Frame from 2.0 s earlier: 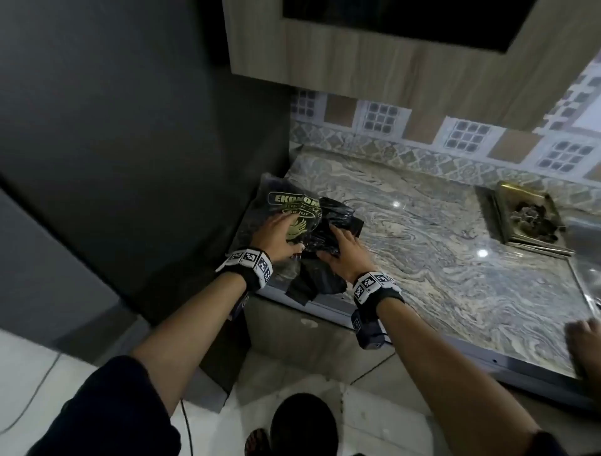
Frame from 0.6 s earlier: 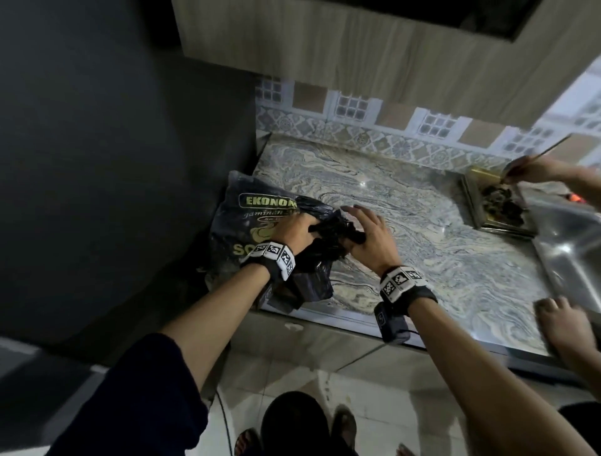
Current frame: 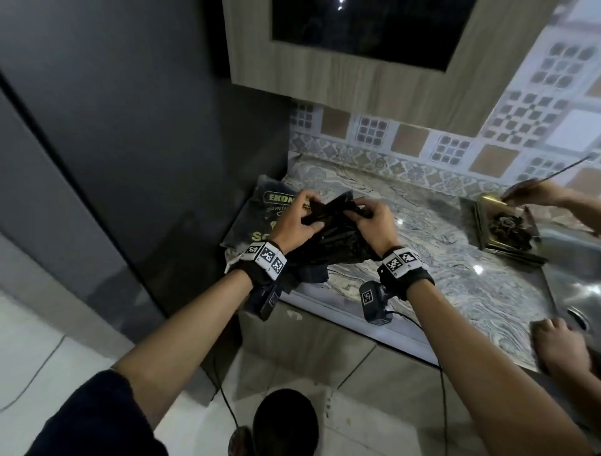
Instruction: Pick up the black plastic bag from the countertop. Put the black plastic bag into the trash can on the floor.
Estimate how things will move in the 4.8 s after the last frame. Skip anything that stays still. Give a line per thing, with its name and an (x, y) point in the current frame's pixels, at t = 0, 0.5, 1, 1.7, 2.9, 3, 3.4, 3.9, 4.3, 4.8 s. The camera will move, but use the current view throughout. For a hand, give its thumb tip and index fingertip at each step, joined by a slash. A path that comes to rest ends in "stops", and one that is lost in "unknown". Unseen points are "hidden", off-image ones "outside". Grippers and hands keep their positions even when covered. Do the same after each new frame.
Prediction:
black plastic bag: (331, 235) (297, 273) (260, 283) (251, 282) (277, 333) (280, 342) (286, 384) (288, 439) outside outside
left hand: (322, 224)/(320, 206) (278, 262)/(286, 246) (236, 264)/(241, 248) (247, 264)/(256, 236) (278, 319)/(264, 266) (283, 348)/(280, 293) (281, 400)/(280, 365) (287, 445)/(279, 420) outside/(279, 452) outside
right hand: (344, 213)/(346, 208) (302, 270)/(309, 234) (286, 296)/(293, 267) (263, 271)/(309, 233) (287, 325)/(299, 291) (297, 328)/(304, 295) (288, 397)/(294, 367) (294, 444)/(298, 424) outside/(285, 451) outside

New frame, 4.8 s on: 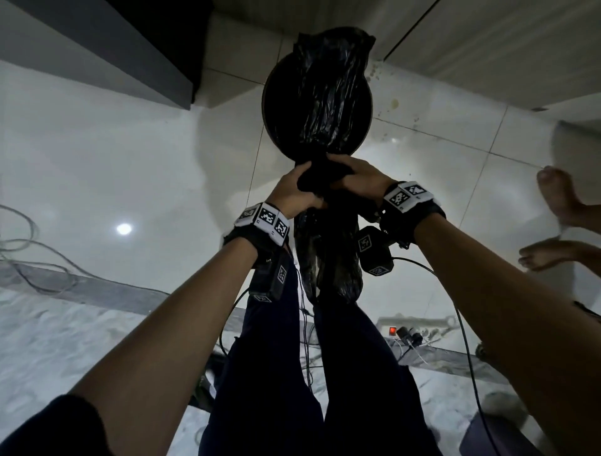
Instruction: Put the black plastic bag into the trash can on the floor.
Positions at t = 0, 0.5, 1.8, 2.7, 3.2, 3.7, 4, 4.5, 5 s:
black plastic bag: (327, 169) (340, 224) (320, 82) (319, 70) (321, 63) (317, 69) (316, 67) (314, 97) (316, 105)
left hand: (323, 206)/(314, 166) (342, 229)/(322, 193) (286, 49)/(272, 44) (279, 61)/(273, 57) (301, 84)/(279, 35) (293, 50)/(281, 53) (306, 52)/(307, 34) (287, 116)/(269, 85) (291, 128)/(261, 109)
right hand: (331, 187)/(327, 158) (347, 213)/(350, 181) (350, 80)/(359, 36) (356, 49)/(362, 71) (334, 57)/(358, 59) (348, 64)/(356, 65) (329, 54)/(330, 37) (338, 101)/(357, 66) (339, 120)/(376, 97)

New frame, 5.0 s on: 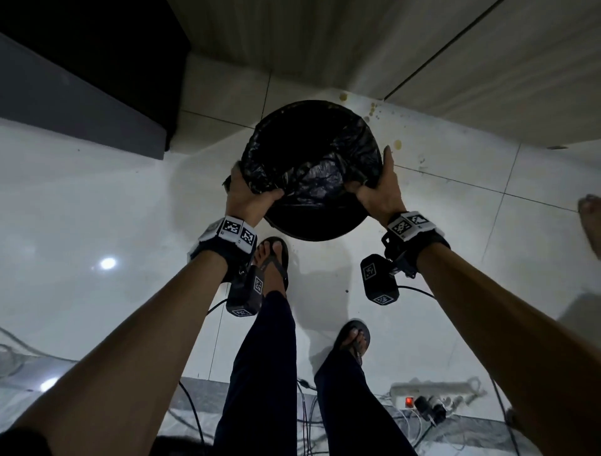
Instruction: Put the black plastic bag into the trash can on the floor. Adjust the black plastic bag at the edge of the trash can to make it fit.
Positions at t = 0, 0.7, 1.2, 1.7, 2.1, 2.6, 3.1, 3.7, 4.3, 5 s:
black plastic bag: (313, 160) (315, 158) (317, 155) (317, 165) (318, 169) (313, 181) (308, 187) (320, 174) (321, 180) (315, 177)
round black trash can: (314, 174) (312, 169) (317, 153) (319, 159) (320, 161) (310, 172) (309, 178) (318, 174) (320, 180) (315, 177)
left hand: (282, 189)/(245, 165) (306, 104)/(313, 97) (268, 117)/(267, 117) (308, 112)/(308, 78) (305, 96)/(315, 87) (266, 129)/(274, 115) (297, 129)/(321, 94) (269, 136)/(285, 96) (298, 133)/(309, 98) (313, 116)/(318, 100)
right hand: (343, 179)/(386, 148) (341, 111)/(336, 102) (373, 141)/(373, 118) (343, 121)/(358, 88) (348, 135)/(352, 87) (361, 162)/(356, 113) (320, 159)/(344, 109) (365, 162)/(365, 110) (371, 164)/(377, 162) (365, 141)/(369, 121)

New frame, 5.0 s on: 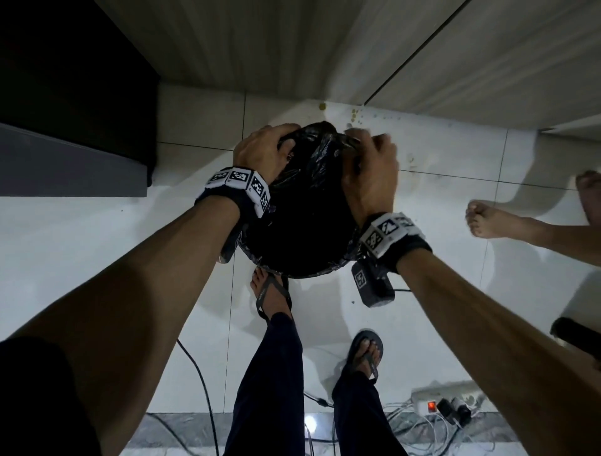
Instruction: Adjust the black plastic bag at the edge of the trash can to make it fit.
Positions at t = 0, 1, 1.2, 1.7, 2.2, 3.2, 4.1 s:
black plastic bag: (302, 199) (310, 198) (314, 200) (313, 200) (313, 209) (307, 223) (287, 197)
round black trash can: (302, 202) (310, 199) (314, 202) (313, 204) (313, 212) (307, 224) (287, 199)
left hand: (292, 138)/(296, 120) (267, 148)/(263, 142) (268, 159)/(255, 128) (299, 141)/(303, 121) (275, 162)/(272, 151) (260, 236)/(228, 191) (246, 236)/(224, 211)
right hand: (349, 158)/(350, 136) (354, 162)/(352, 143) (357, 163)/(357, 138) (342, 144)/(337, 136) (355, 183)/(351, 171) (364, 219)/(373, 187) (355, 209)/(350, 164)

